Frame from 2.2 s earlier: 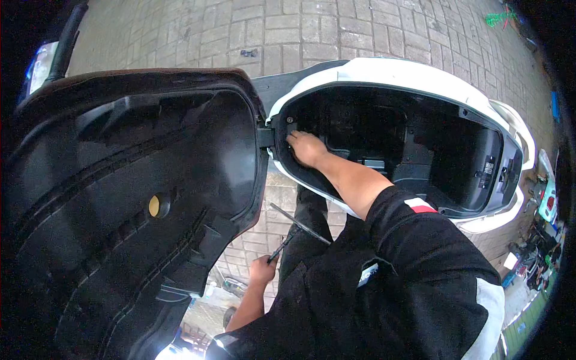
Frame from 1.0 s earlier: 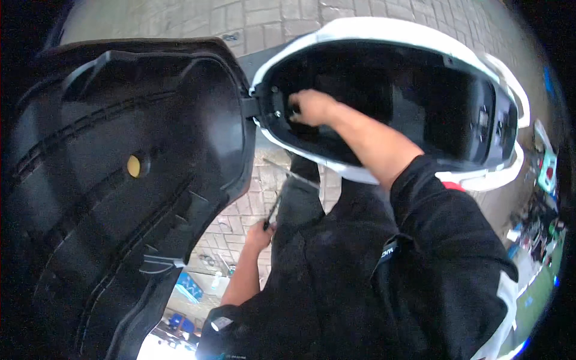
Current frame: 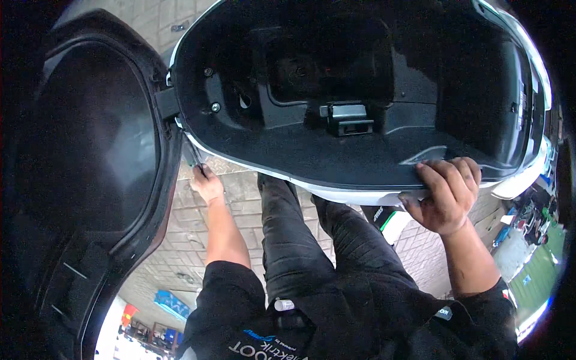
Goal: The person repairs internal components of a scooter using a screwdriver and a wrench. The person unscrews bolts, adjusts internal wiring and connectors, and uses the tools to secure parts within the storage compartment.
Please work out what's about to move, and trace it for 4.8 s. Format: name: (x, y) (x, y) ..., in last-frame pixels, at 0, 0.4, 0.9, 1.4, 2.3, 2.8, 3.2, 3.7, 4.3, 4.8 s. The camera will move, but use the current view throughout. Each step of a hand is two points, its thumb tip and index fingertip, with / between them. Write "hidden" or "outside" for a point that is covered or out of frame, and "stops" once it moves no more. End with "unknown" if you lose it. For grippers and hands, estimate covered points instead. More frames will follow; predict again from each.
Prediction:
long screwdriver with green, black and red handle: hidden hidden hidden hidden (460, 173) (507, 192) (527, 163) (531, 195) (514, 184) (515, 181)
left hand: (204, 163)/(198, 162) (181, 139)/(170, 139) (198, 134)/(178, 135) (200, 154)/(206, 155) (288, 253)/(286, 234) (417, 214)/(430, 194) (278, 194)/(270, 149) (223, 165)/(221, 132) (236, 165)/(234, 136) (240, 165)/(238, 137)
right hand: (405, 190)/(423, 167) (410, 191)/(425, 168) (411, 187)/(426, 164) (395, 182)/(414, 170) (507, 199)/(490, 144) (530, 213)/(527, 177) (537, 183)/(535, 155) (542, 215)/(543, 191) (523, 207)/(525, 184) (524, 204)/(526, 182)

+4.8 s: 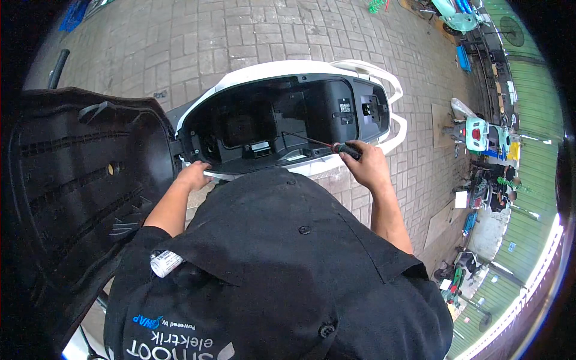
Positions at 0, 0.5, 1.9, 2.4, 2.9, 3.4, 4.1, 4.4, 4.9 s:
long screwdriver with green, black and red handle: (333, 147) (333, 147) (314, 132) (315, 129) (313, 123) (308, 122) (323, 129) (321, 125) (317, 126)
left hand: (211, 179)/(209, 166) (214, 183)/(212, 168) (215, 179)/(212, 167) (216, 177)/(213, 166) (223, 168)/(219, 158) (301, 130)/(307, 119) (314, 137)/(311, 129) (312, 133)/(310, 125) (309, 134)/(307, 128)
right hand: (344, 154)/(350, 145) (344, 154)/(351, 146) (325, 142)/(318, 130) (328, 135)/(321, 127) (319, 121)/(318, 103) (324, 133)/(313, 113) (329, 120)/(343, 111) (335, 127)/(342, 117) (325, 125)/(330, 101)

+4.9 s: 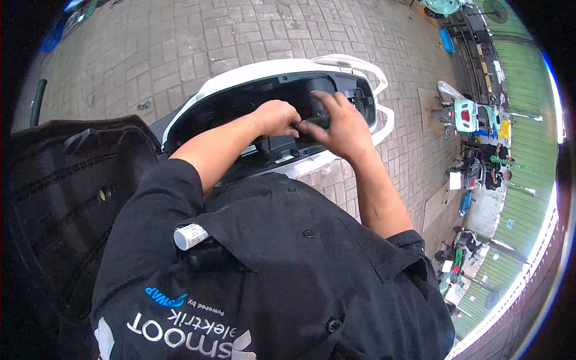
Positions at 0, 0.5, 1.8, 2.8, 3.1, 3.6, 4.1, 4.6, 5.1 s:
long screwdriver with green, black and red handle: (301, 126) (300, 124) (325, 109) (314, 98) (311, 98) (314, 98) (303, 102) (298, 100) (300, 93)
left hand: (295, 134)/(292, 128) (291, 133)/(291, 126) (263, 135)/(262, 133) (268, 128)/(261, 112) (286, 111)/(285, 103) (286, 109)/(287, 106) (267, 123)/(261, 113) (277, 110)/(276, 101) (295, 101)/(295, 94)
right hand: (309, 127)/(313, 101) (315, 133)/(306, 111) (345, 111)/(339, 101) (332, 99)/(329, 91) (332, 99)/(329, 91) (334, 98)/(330, 89) (323, 104)/(325, 93) (316, 102)/(302, 92) (311, 92)/(310, 73)

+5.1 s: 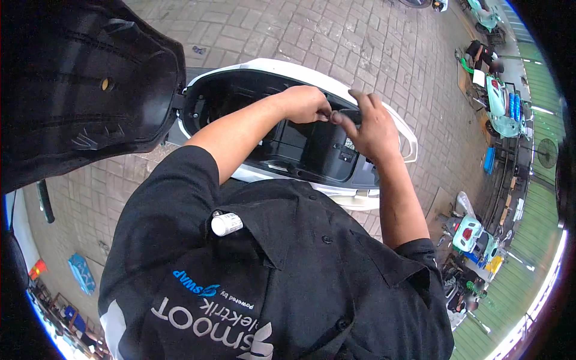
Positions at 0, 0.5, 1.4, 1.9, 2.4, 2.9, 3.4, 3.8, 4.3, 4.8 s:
long screwdriver with green, black and red handle: (331, 116) (329, 115) (332, 113) (330, 107) (324, 105) (338, 117) (337, 117) (334, 120) (271, 149) (270, 242)
dark gray plastic cover panel: (296, 134) (296, 134) (296, 134) (296, 134) (296, 134) (296, 134) (295, 131) (285, 134) (250, 153) (228, 206)
left hand: (322, 121)/(326, 116) (323, 127)/(324, 118) (326, 124)/(322, 114) (327, 121)/(321, 109) (324, 120)/(317, 107) (284, 131)/(269, 126) (280, 126)/(270, 129) (269, 127)/(257, 130) (241, 137)/(231, 142) (221, 178)/(215, 181)
right hand: (341, 118)/(351, 102) (345, 125)/(337, 108) (336, 119)/(351, 90) (342, 115)/(353, 86) (340, 112)/(354, 86) (351, 126)/(355, 103) (355, 126)/(355, 105) (352, 128)/(351, 106) (285, 143)/(316, 113) (289, 255)/(317, 245)

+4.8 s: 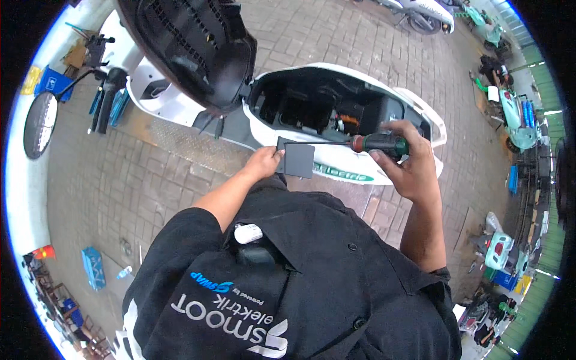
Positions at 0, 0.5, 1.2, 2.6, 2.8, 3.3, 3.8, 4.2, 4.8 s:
long screwdriver with green, black and red handle: (352, 143) (326, 178) (274, 161) (273, 232) (276, 218) (293, 164) (354, 146) (362, 146) (365, 146)
dark gray plastic cover panel: (295, 158) (265, 195) (230, 173) hidden hidden hidden hidden hidden hidden
left hand: (282, 151)/(273, 158) (251, 188)/(243, 192) (225, 171)/(221, 174) (225, 150)/(219, 147) (243, 191)/(243, 182) (273, 165)/(282, 162) (333, 140)/(333, 134) (347, 146)/(342, 135) (350, 149)/(347, 134)
right hand: (370, 149)/(390, 144) (349, 169)/(363, 169) (289, 169)/(305, 162) (275, 235)/(283, 236) (276, 223)/(284, 222) (306, 174)/(315, 165) (371, 156)/(372, 138) (378, 158)/(376, 140) (376, 155)/(376, 136)

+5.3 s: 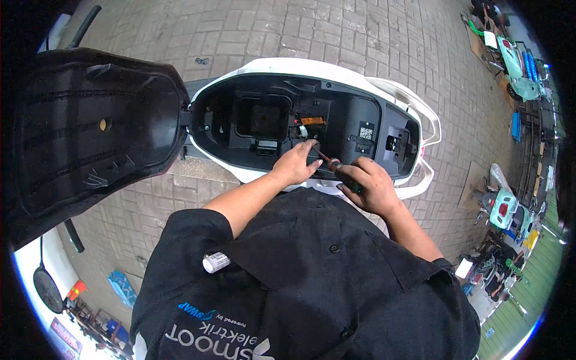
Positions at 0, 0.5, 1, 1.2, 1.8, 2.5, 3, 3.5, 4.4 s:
long screwdriver with green, black and red handle: (332, 164) (333, 164) (324, 153) (306, 138) (305, 119) (308, 123) (312, 120) (311, 124) (308, 120)
left hand: (318, 160)/(313, 139) (319, 161)/(313, 139) (315, 155)/(309, 131) (305, 147)/(304, 125) (296, 131)/(310, 112) (303, 129)/(305, 123) (309, 127)/(310, 119) (312, 129)/(308, 125) (307, 129)/(301, 125)
right hand: (343, 187)/(341, 167) (342, 188)/(341, 168) (327, 165)/(337, 149) (312, 150)/(324, 136) (321, 140)/(320, 125) (312, 128)/(321, 115) (319, 128)/(329, 120) (314, 129)/(319, 114) (329, 124)/(323, 123)

